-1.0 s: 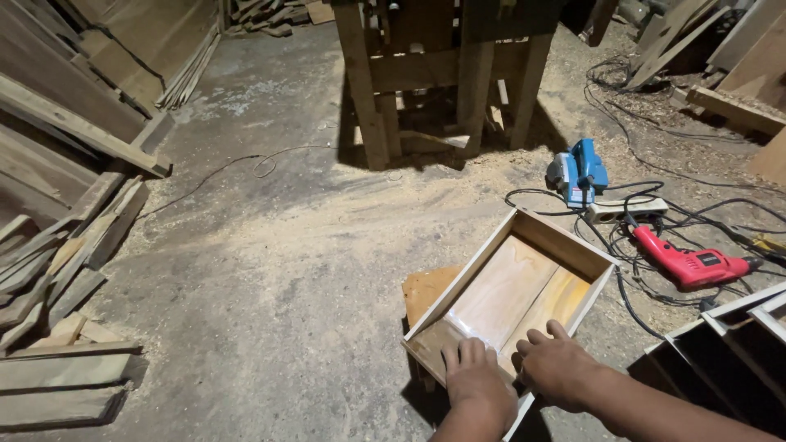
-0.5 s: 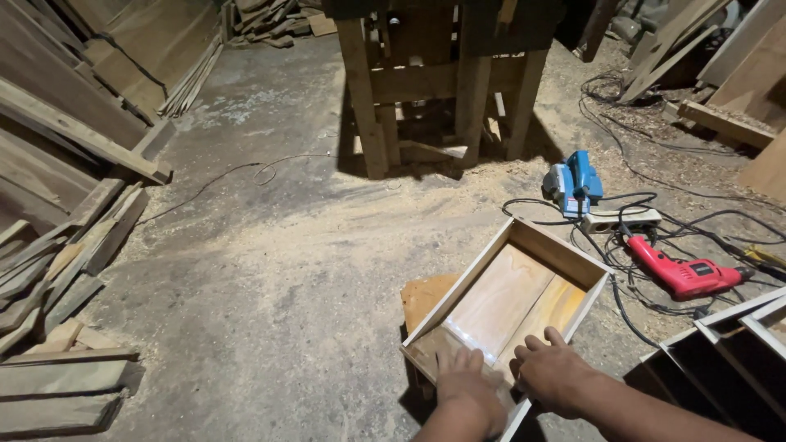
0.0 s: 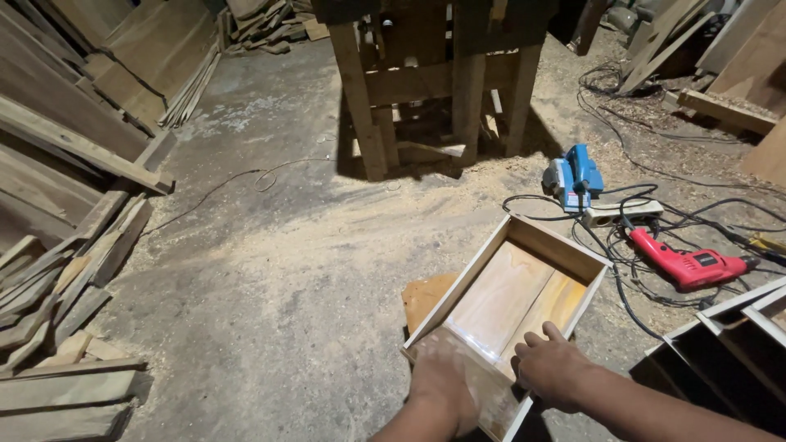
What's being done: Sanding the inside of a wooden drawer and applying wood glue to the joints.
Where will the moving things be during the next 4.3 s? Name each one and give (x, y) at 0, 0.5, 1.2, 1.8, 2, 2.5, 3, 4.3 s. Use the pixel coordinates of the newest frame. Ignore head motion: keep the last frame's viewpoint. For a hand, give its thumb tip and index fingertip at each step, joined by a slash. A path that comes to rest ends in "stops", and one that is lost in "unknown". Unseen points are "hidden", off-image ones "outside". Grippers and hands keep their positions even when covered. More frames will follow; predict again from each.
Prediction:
left hand: (473, 386)/(456, 348) outside/(508, 396) (447, 435)/(460, 362) (451, 378)/(448, 334) (452, 418)/(449, 332) (459, 432)/(457, 329) (471, 438)/(478, 355) (495, 433)/(501, 404)
right hand: (542, 399)/(532, 379) (539, 397)/(530, 382) (540, 387)/(532, 373) (545, 391)/(534, 374) (544, 395)/(535, 376) (545, 393)/(539, 375) (547, 381)/(536, 371) (539, 401)/(537, 375)

